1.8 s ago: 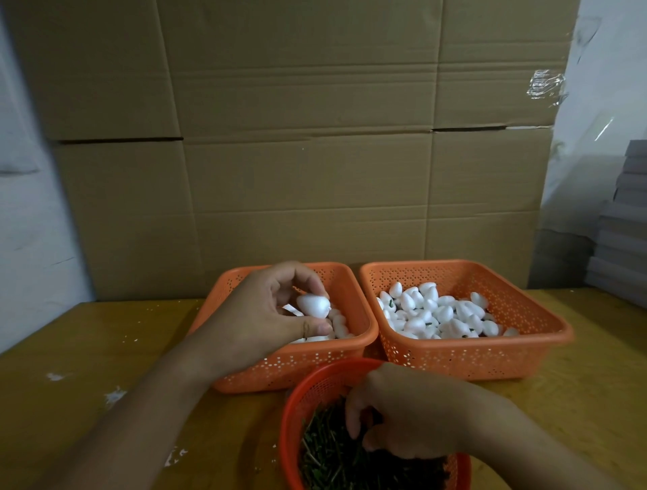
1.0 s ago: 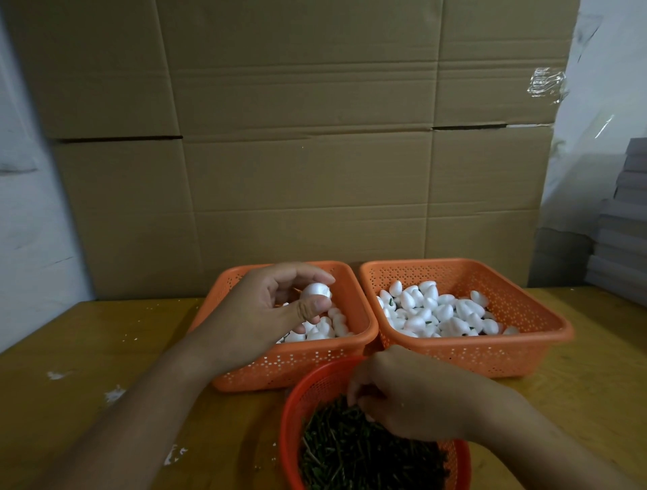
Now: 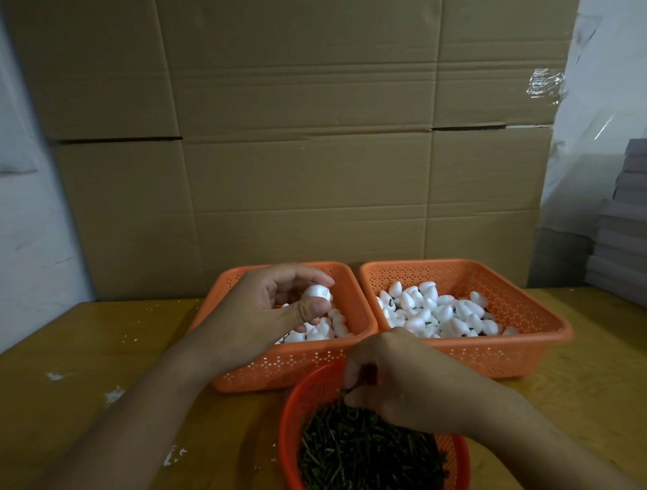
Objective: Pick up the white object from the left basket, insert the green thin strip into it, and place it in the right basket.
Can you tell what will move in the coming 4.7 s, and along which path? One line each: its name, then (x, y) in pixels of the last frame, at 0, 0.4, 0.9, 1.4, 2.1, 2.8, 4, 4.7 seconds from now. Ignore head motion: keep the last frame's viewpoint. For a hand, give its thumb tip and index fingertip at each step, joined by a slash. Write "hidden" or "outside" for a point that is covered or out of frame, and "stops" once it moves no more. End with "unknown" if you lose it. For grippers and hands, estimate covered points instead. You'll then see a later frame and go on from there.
white foam egg: (317, 295) (320, 299) (327, 308) (321, 308) (327, 315) (327, 321) (337, 299) (342, 294)
thin green strip: (345, 391) (352, 330) (351, 305) (345, 306) (347, 313) (344, 323) hidden hidden
left hand: (327, 302)/(337, 285) (330, 307)/(338, 288) (348, 318)/(346, 302) (339, 315)/(342, 304) (348, 330)/(347, 302) (355, 341)/(343, 310) (347, 303)/(341, 294) (336, 302)/(341, 283)
right hand: (343, 396)/(341, 385) (348, 344)/(348, 341) (359, 307)/(350, 300) (354, 305)/(346, 305) (358, 311)/(353, 317) (349, 319)/(342, 334) (336, 324)/(330, 338) (336, 317)/(332, 333)

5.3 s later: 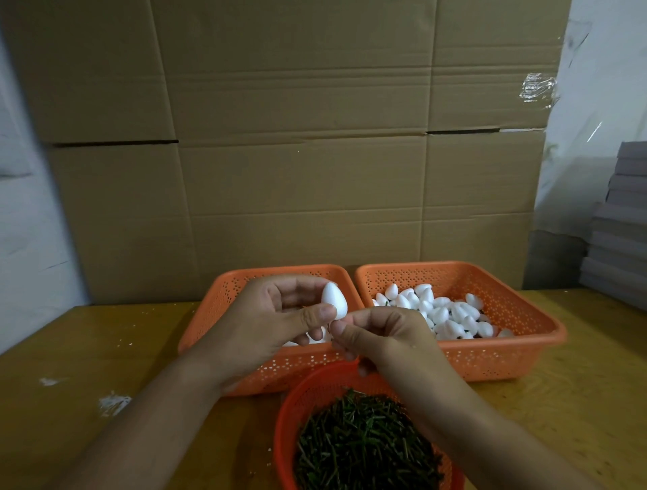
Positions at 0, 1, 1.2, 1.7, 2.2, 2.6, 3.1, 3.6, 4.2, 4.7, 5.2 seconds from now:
white foam egg: (335, 301) (336, 302) (335, 302) (343, 288) (419, 272) hidden hidden hidden hidden hidden hidden
left hand: (338, 310)/(341, 291) (337, 311)/(341, 292) (336, 313)/(340, 293) (288, 258)/(304, 259) (266, 285)/(276, 287) (281, 320)/(260, 348) unknown
right hand: (331, 325)/(329, 346) (330, 324)/(330, 345) (331, 324)/(330, 341) (337, 314)/(334, 328) (420, 288)/(416, 296) (417, 296)/(403, 300) (333, 382)/(325, 383) (333, 381)/(320, 381) (331, 381)/(320, 371) stops

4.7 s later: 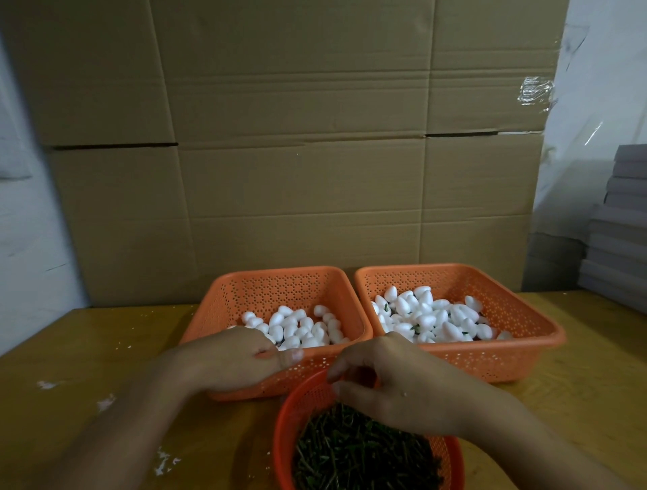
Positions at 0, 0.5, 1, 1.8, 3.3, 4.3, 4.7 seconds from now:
white foam egg: hidden hidden (265, 340) (287, 307) (299, 307) (302, 301) (303, 298)
left hand: (301, 349)/(261, 373) (301, 356)/(278, 369) (300, 355)/(291, 354) (293, 326)/(300, 301) (313, 320)/(310, 301) (317, 307)/(324, 284) (312, 301)/(326, 285)
right hand: (332, 383)/(321, 379) (332, 382)/(322, 377) (332, 382)/(322, 375) (339, 441)/(314, 396) (347, 454)/(316, 407) (343, 447)/(316, 422) (344, 428)/(328, 431)

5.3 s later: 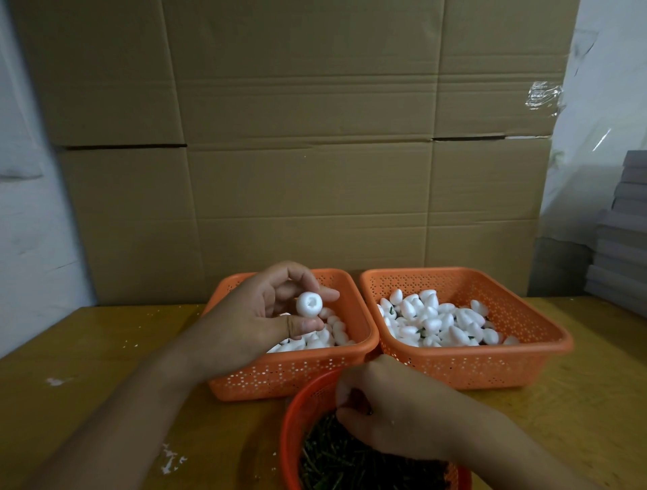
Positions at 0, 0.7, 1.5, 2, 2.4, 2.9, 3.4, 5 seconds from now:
white foam egg: (309, 304) (319, 309) (329, 322) (329, 325) (336, 312) (340, 312) (337, 314) (362, 290)
left hand: (321, 324)/(317, 299) (329, 325)/(338, 294) (342, 338)/(340, 313) (342, 342)/(341, 316) (341, 326)/(342, 302) (348, 325)/(340, 305) (334, 321)/(347, 304) (311, 299)/(323, 288)
right hand: (338, 412)/(335, 408) (369, 313)/(352, 309) (353, 316)/(345, 325) (349, 322)/(345, 341) (338, 333)/(334, 350) (331, 333)/(336, 358) (335, 338)/(326, 357) (350, 321)/(349, 327)

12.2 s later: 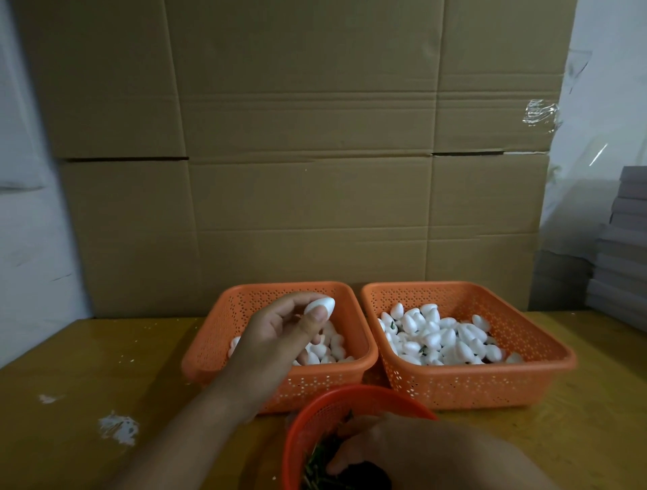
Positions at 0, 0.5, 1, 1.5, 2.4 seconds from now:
white foam egg: (320, 308) (310, 302) (313, 301) (309, 299) (328, 309)
left hand: (323, 308)/(334, 303) (306, 287)/(329, 302) (304, 288)/(328, 299) (301, 288)/(328, 291) (319, 297)/(338, 310)

